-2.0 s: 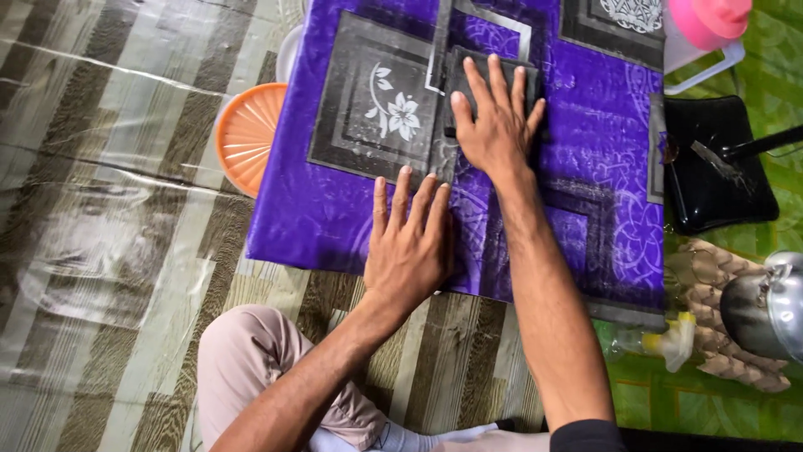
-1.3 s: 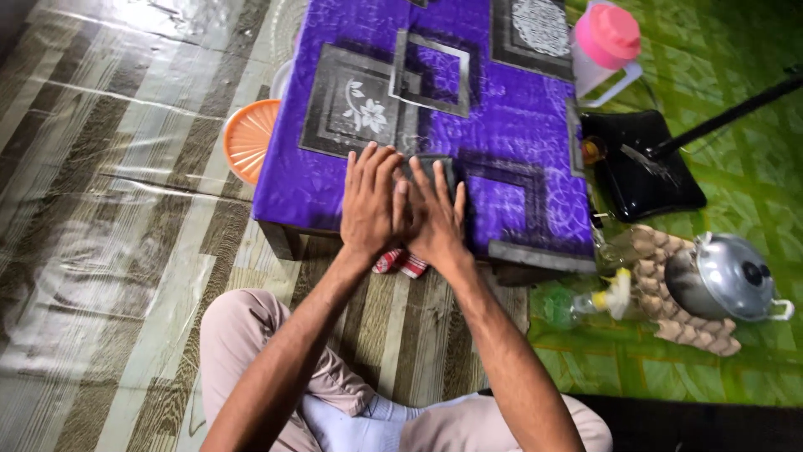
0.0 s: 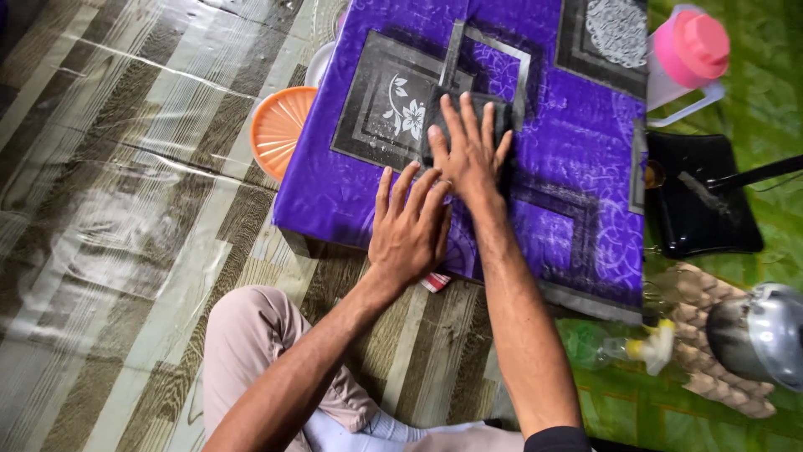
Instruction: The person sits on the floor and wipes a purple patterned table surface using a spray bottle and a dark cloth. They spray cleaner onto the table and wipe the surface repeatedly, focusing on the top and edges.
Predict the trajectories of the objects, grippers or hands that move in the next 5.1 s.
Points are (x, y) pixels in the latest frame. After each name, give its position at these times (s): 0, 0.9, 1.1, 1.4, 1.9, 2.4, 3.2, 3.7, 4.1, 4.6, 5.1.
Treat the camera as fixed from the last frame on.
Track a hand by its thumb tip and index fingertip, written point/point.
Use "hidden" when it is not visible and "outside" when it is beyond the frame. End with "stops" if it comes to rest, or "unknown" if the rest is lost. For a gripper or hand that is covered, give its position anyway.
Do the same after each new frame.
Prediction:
dark grey cloth: (468, 131) (428, 191) (415, 134) (363, 119) (305, 178) (330, 97) (316, 132) (354, 198) (400, 211) (345, 98) (335, 67)
left hand: (449, 206)/(448, 183) (296, 152)/(282, 131) (280, 151)/(275, 131) (251, 161)/(249, 129) (202, 181)/(221, 132) (235, 149)/(252, 127) (227, 199)/(221, 142) (283, 167)/(264, 145) (320, 157)/(297, 135) (293, 163)/(286, 134) (211, 178)/(215, 147)
right hand: (434, 131)/(445, 97) (392, 194)/(407, 155) (381, 138)/(397, 103) (328, 121)/(341, 83) (276, 203)/(279, 160) (295, 103)/(305, 67) (287, 157)/(288, 154) (332, 215)/(328, 181) (375, 227)/(375, 190) (323, 113)/(320, 79) (304, 76)/(317, 83)

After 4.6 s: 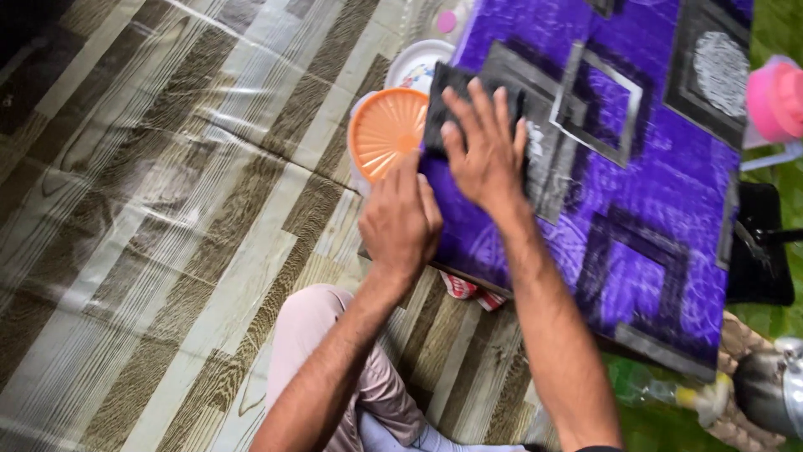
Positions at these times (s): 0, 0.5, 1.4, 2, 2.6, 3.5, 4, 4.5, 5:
dark grey cloth: (473, 116) (460, 77) (413, 234) (475, 156) (458, 62) (521, 218) (681, 311) (685, 328) (716, 224)
left hand: (421, 181)/(417, 149) (372, 202)/(368, 164) (351, 176)/(351, 149) (411, 186)/(368, 138) (405, 188)/(350, 132) (415, 197)/(406, 149) (423, 190)/(433, 160) (619, 281)/(635, 256) (651, 310)/(657, 265)
right hand: (447, 128)/(447, 91) (425, 82)/(430, 89) (404, 261)/(390, 227) (456, 177)/(457, 139) (431, 71)/(437, 77) (507, 247)/(502, 212) (659, 326)/(655, 295) (655, 330)/(674, 301) (706, 219)/(725, 195)

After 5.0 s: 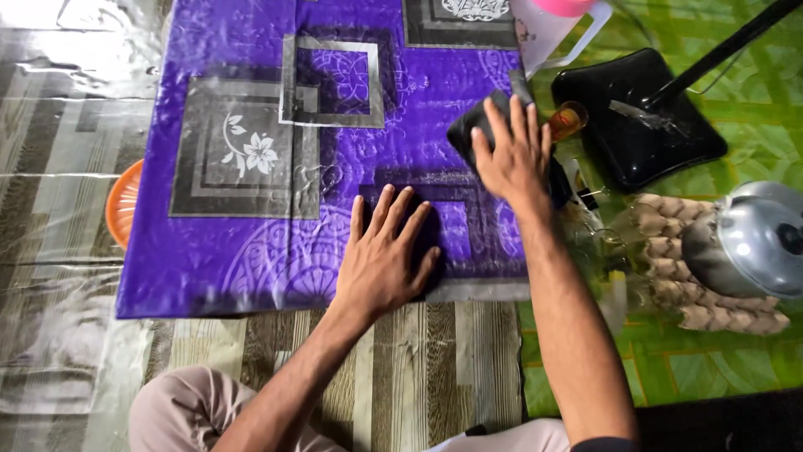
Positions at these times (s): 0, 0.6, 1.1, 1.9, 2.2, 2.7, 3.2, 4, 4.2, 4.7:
dark grey cloth: (493, 133) (494, 146) (472, 225) (412, 129) (405, 109) (393, 172) (334, 244) (310, 90) (310, 82) (320, 165)
left hand: (436, 255)/(427, 206) (437, 255)/(426, 208) (428, 253)/(424, 211) (387, 142)/(393, 113) (386, 127)/(387, 106) (332, 171)/(346, 155) (283, 165)/(291, 154) (253, 147)/(248, 109) (253, 146)/(246, 109) (282, 160)/(261, 113)
right hand: (476, 134)/(486, 101) (473, 146)/(489, 111) (449, 230)/(467, 190) (395, 140)/(391, 91) (396, 112)/(386, 72) (369, 188)/(373, 139) (303, 259)/(322, 207) (283, 91)/(295, 59) (281, 80)/(295, 49) (292, 170)/(299, 129)

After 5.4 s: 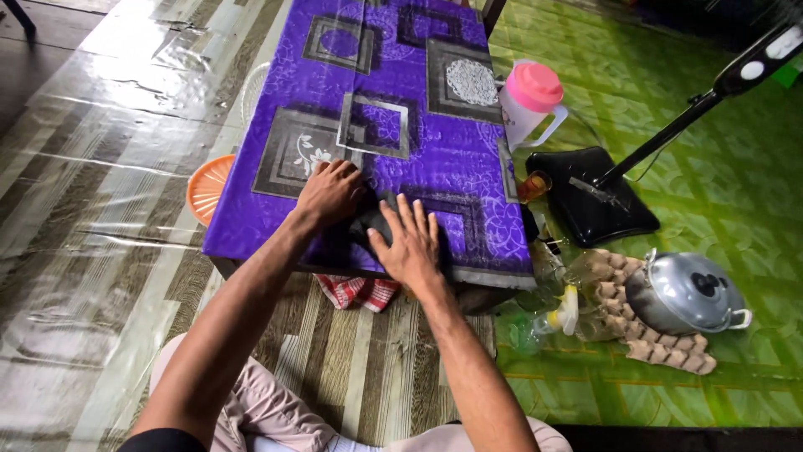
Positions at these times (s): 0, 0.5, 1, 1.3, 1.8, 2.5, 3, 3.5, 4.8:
dark grey cloth: (391, 226) (489, 218) (498, 176) (494, 164) (509, 221) (413, 234) (357, 187) (350, 134) (441, 216)
left hand: (361, 190)/(360, 178) (458, 200)/(459, 186) (468, 193)/(472, 178) (468, 191)/(471, 176) (459, 202)/(465, 191) (337, 192)/(340, 168) (325, 186)/(320, 163) (318, 184)/(315, 159) (386, 280)/(381, 215)
right hand: (373, 232)/(383, 202) (466, 223)/(478, 199) (488, 172)/(499, 155) (485, 159)/(498, 144) (490, 221)/(505, 200) (398, 241)/(405, 211) (340, 197)/(342, 166) (332, 134)/(343, 112) (420, 219)/(432, 194)

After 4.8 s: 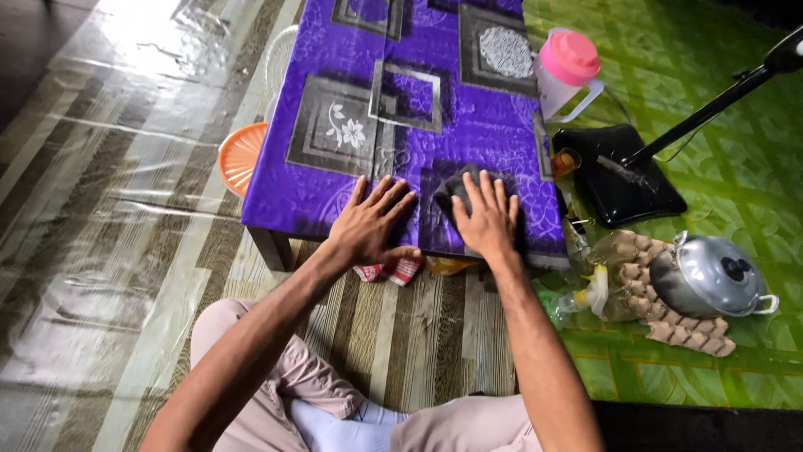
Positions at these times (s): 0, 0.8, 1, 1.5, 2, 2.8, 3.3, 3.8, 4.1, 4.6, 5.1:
dark grey cloth: (474, 197) (426, 179) (419, 153) (404, 141) (460, 210) (442, 200) (465, 137) (528, 163) (546, 203) (537, 199) (483, 130)
left hand: (420, 261)/(415, 195) (415, 254)/(393, 182) (414, 252)/(392, 182) (410, 233)/(389, 200) (404, 224)/(389, 189) (396, 209)/(396, 188) (408, 164)/(434, 144) (437, 166)/(453, 154) (425, 170)/(448, 158) (419, 155)/(450, 163) (393, 163)/(430, 133)
right hand: (453, 200)/(465, 174) (405, 188)/(409, 156) (402, 155)/(408, 128) (382, 147)/(390, 121) (443, 215)/(449, 188) (415, 201)/(429, 173) (446, 139)/(453, 115) (511, 158)/(524, 139) (526, 207)/(540, 187) (519, 200)/(535, 182) (465, 130)/(479, 111)

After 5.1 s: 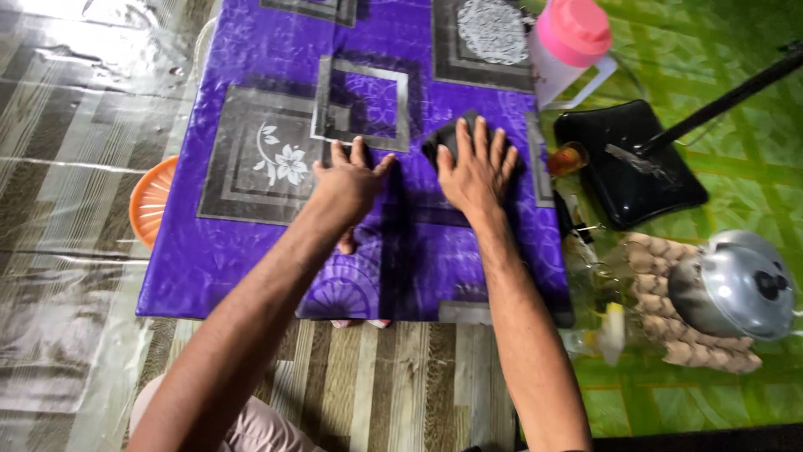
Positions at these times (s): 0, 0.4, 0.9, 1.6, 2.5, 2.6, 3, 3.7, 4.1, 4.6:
dark grey cloth: (467, 148) (355, 126) (348, 189) (328, 186) (347, 224) (349, 238) (380, 314) (465, 437) (441, 423) (339, 427)
left hand: (350, 207)/(397, 161) (343, 233)/(338, 195) (313, 219)/(314, 209) (313, 259)/(275, 208) (299, 254)/(284, 223) (304, 256)/(285, 225) (312, 269)/(302, 252) (429, 421)/(423, 382) (422, 400)/(421, 392) (301, 406)/(309, 407)
right hand: (443, 150)/(461, 122) (327, 137)/(338, 104) (338, 214)/(320, 166) (306, 202)/(317, 159) (310, 233)/(317, 188) (319, 255)/(320, 206) (340, 351)/(355, 281) (492, 441)/(477, 405) (466, 443)/(454, 408) (346, 434)/(361, 376)

